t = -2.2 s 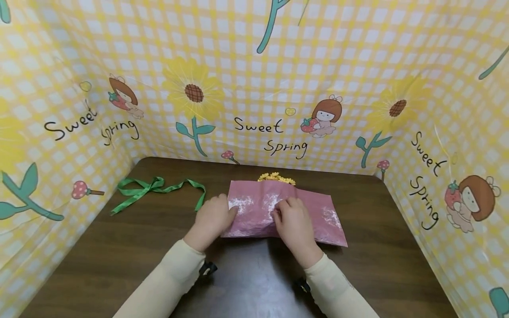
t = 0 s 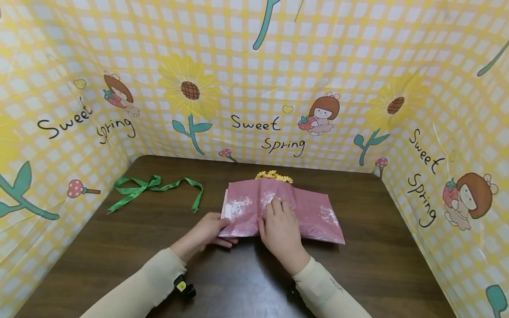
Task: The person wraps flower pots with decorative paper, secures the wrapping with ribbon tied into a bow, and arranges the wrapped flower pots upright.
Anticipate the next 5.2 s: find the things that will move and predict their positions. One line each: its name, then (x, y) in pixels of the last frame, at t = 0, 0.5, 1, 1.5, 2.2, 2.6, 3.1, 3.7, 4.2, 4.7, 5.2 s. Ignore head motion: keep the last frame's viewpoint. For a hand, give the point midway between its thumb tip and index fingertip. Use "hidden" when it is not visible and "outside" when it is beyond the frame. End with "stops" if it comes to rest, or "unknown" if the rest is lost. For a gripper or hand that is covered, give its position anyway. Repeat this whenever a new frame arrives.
pot of yellow flowers: (274, 177) (274, 177) (274, 177) (274, 177) (274, 177) (274, 177) (274, 177) (270, 178) (263, 178) (258, 178) (255, 179)
left hand: (224, 221) (225, 217) (230, 211) (232, 212) (219, 220) (219, 216) (227, 207) (231, 207) (236, 208) (240, 208) (242, 211)

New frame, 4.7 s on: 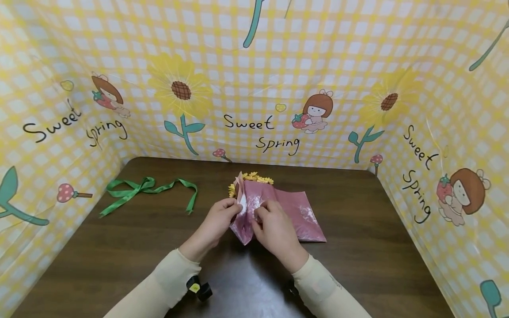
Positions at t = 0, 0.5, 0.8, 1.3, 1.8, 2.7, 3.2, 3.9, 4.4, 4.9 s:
pink wrapping paper: (265, 200) (264, 199) (266, 199) (267, 198) (264, 198) (263, 202) (264, 203) (268, 206) (269, 209) (273, 209)
left hand: (234, 209) (236, 212) (238, 212) (238, 213) (242, 211) (248, 220) (245, 206) (251, 207) stops
right hand: (246, 219) (244, 218) (244, 219) (246, 214) (248, 212) (252, 215) (253, 215) (260, 214) (265, 230) (241, 238)

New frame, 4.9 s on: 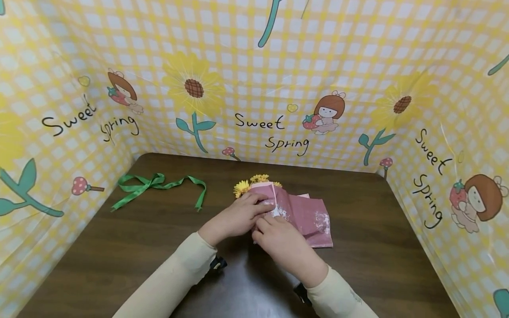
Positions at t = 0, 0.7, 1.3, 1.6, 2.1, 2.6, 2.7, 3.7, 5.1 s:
right hand: (250, 236) (250, 236) (256, 229) (267, 223) (309, 208) (304, 217) (305, 216) (311, 213) (309, 209)

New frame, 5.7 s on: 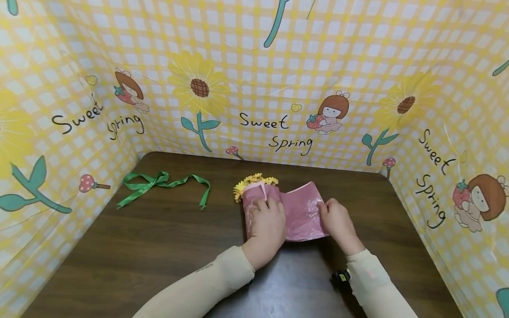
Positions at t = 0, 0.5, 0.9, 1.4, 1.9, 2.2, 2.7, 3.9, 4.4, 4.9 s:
pink wrapping paper: (287, 211) (286, 211) (282, 210) (279, 211) (277, 211) (275, 211) (273, 210) (270, 213) stops
left hand: (270, 212) (270, 211) (263, 211) (262, 211) (264, 213) (264, 213) (263, 213) (260, 213) (258, 213) (254, 213)
right hand: (313, 206) (310, 202) (305, 198) (299, 194) (287, 191) (279, 190) (269, 193) (261, 195) (260, 195) (255, 191)

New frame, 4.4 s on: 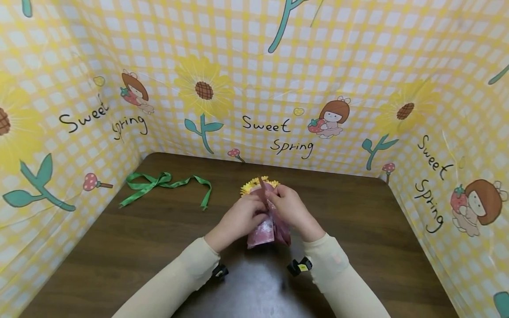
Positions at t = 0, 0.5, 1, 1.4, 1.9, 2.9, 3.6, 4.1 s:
left hand: (259, 214) (255, 214) (252, 197) (250, 211) (250, 214) (254, 214) stops
right hand: (261, 196) (256, 192) (259, 194) (263, 197) (266, 230) (281, 235) (281, 237) (285, 235)

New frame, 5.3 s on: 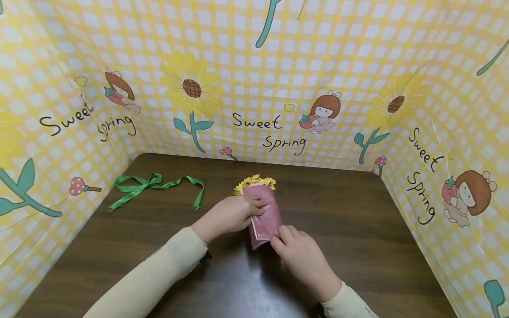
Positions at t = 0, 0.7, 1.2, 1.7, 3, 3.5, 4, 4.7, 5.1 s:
right hand: (273, 238) (263, 240) (261, 212) (259, 212) (260, 212) (260, 215) (259, 236) (262, 210) (256, 213)

